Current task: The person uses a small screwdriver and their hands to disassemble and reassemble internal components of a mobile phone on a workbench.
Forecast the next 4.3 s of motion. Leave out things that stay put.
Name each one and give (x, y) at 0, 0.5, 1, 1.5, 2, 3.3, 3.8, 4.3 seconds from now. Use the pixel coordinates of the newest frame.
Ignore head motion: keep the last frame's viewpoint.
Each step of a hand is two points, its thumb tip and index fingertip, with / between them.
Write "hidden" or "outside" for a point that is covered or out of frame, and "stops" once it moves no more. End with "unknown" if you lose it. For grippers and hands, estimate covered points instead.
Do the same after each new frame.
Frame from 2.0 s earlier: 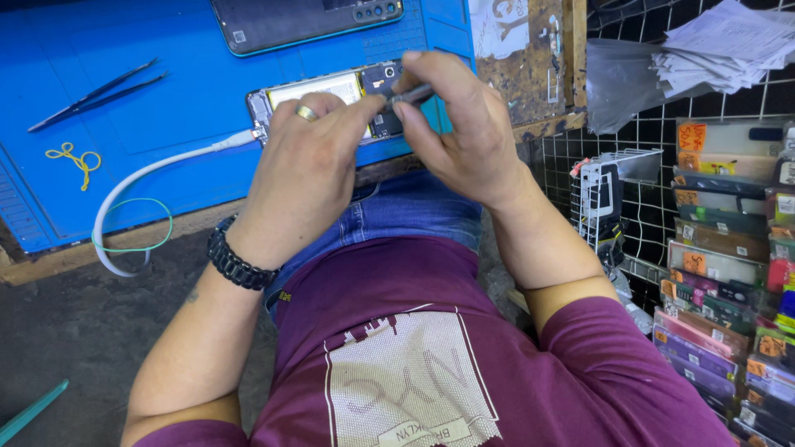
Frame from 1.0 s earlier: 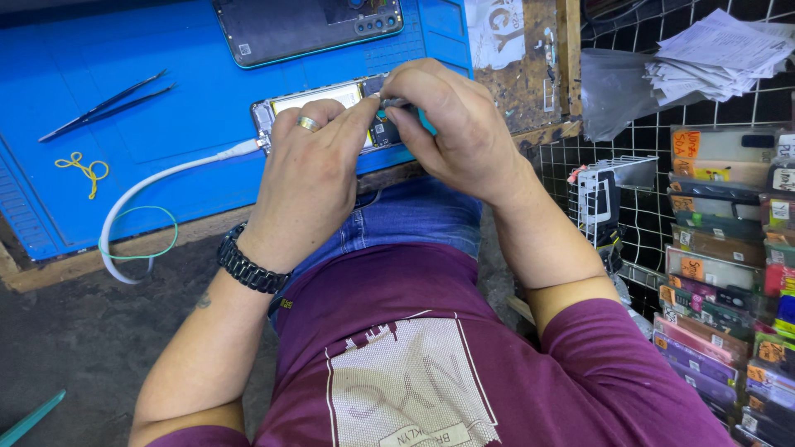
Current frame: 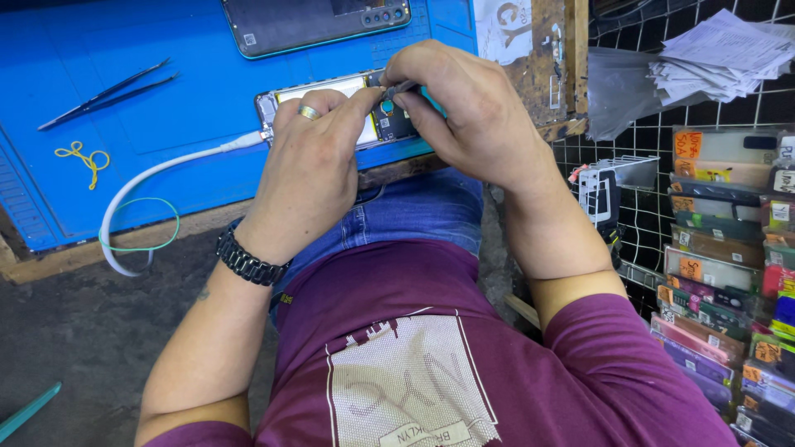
small silver precision screwdriver: (401, 88) (402, 86) hidden hidden hidden hidden hidden (416, 60)
left hand: (344, 145)/(378, 89) (346, 147)/(376, 91) (355, 150)/(354, 91) (356, 153)/(343, 97) stops
right hand: (400, 97)/(401, 78) (392, 101)/(402, 76) (390, 106)/(416, 96) (394, 104)/(413, 91) (381, 99)/(407, 94) (395, 95)/(408, 84) (387, 97)/(408, 86) (420, 75)/(430, 57)

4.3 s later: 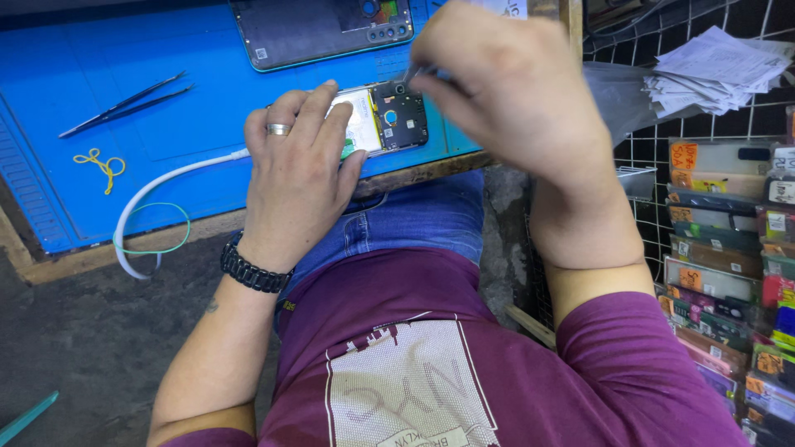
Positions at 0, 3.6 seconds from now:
small silver precision screwdriver: (420, 70) outside
left hand: (361, 160)/(346, 106) outside
right hand: (424, 84)/(434, 67) outside

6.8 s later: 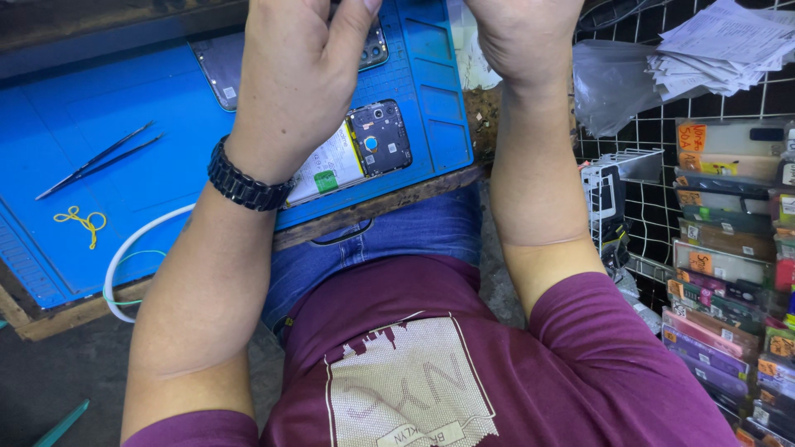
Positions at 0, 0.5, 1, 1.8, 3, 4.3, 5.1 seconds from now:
small silver precision screwdriver: hidden hidden outside outside (478, 16) (435, 85) (409, 99)
left hand: outside/(365, 20) outside/(384, 30) outside/(362, 21) outside/(370, 15) (403, 65)/(405, 58) (383, 102)/(401, 96) (341, 17)/(347, 11)

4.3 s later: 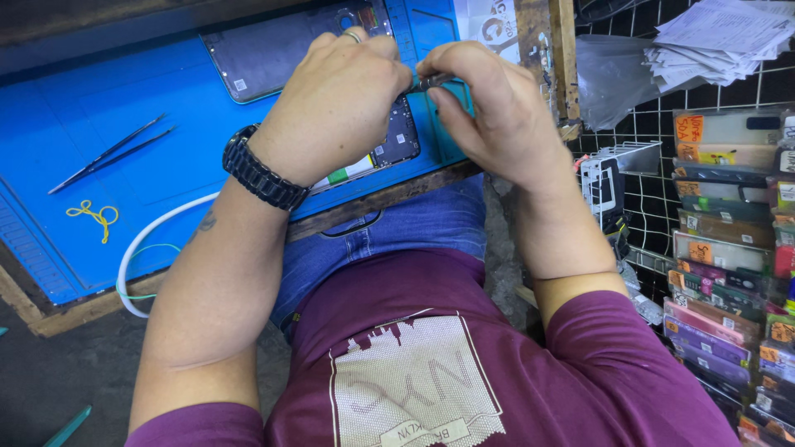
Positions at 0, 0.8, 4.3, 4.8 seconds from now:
small silver precision screwdriver: (436, 79) (410, 94) hidden hidden
left hand: (383, 98)/(401, 91) (340, 12)/(346, 5) unknown
right hand: (436, 92)/(441, 64) (410, 106)/(442, 88) outside outside

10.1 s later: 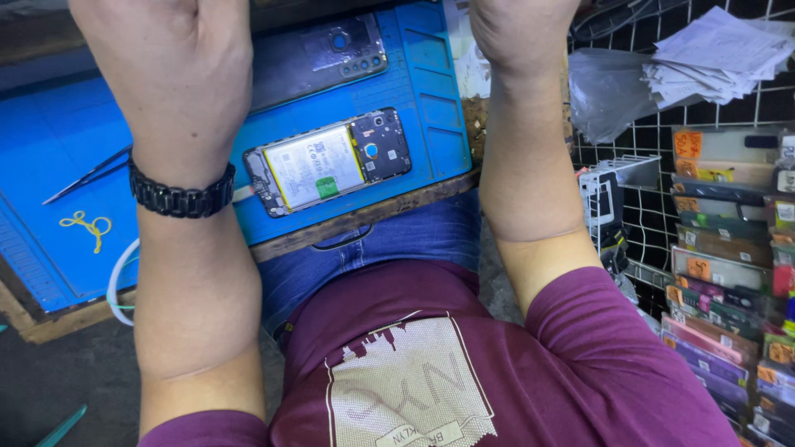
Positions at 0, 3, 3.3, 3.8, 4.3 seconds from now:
small silver precision screwdriver: hidden hidden (572, 9) (552, 37) (550, 47)
left hand: outside/(211, 5) (443, 64)/(419, 69) (451, 69)/(431, 76) (446, 60)/(431, 85) (442, 49)/(436, 76)

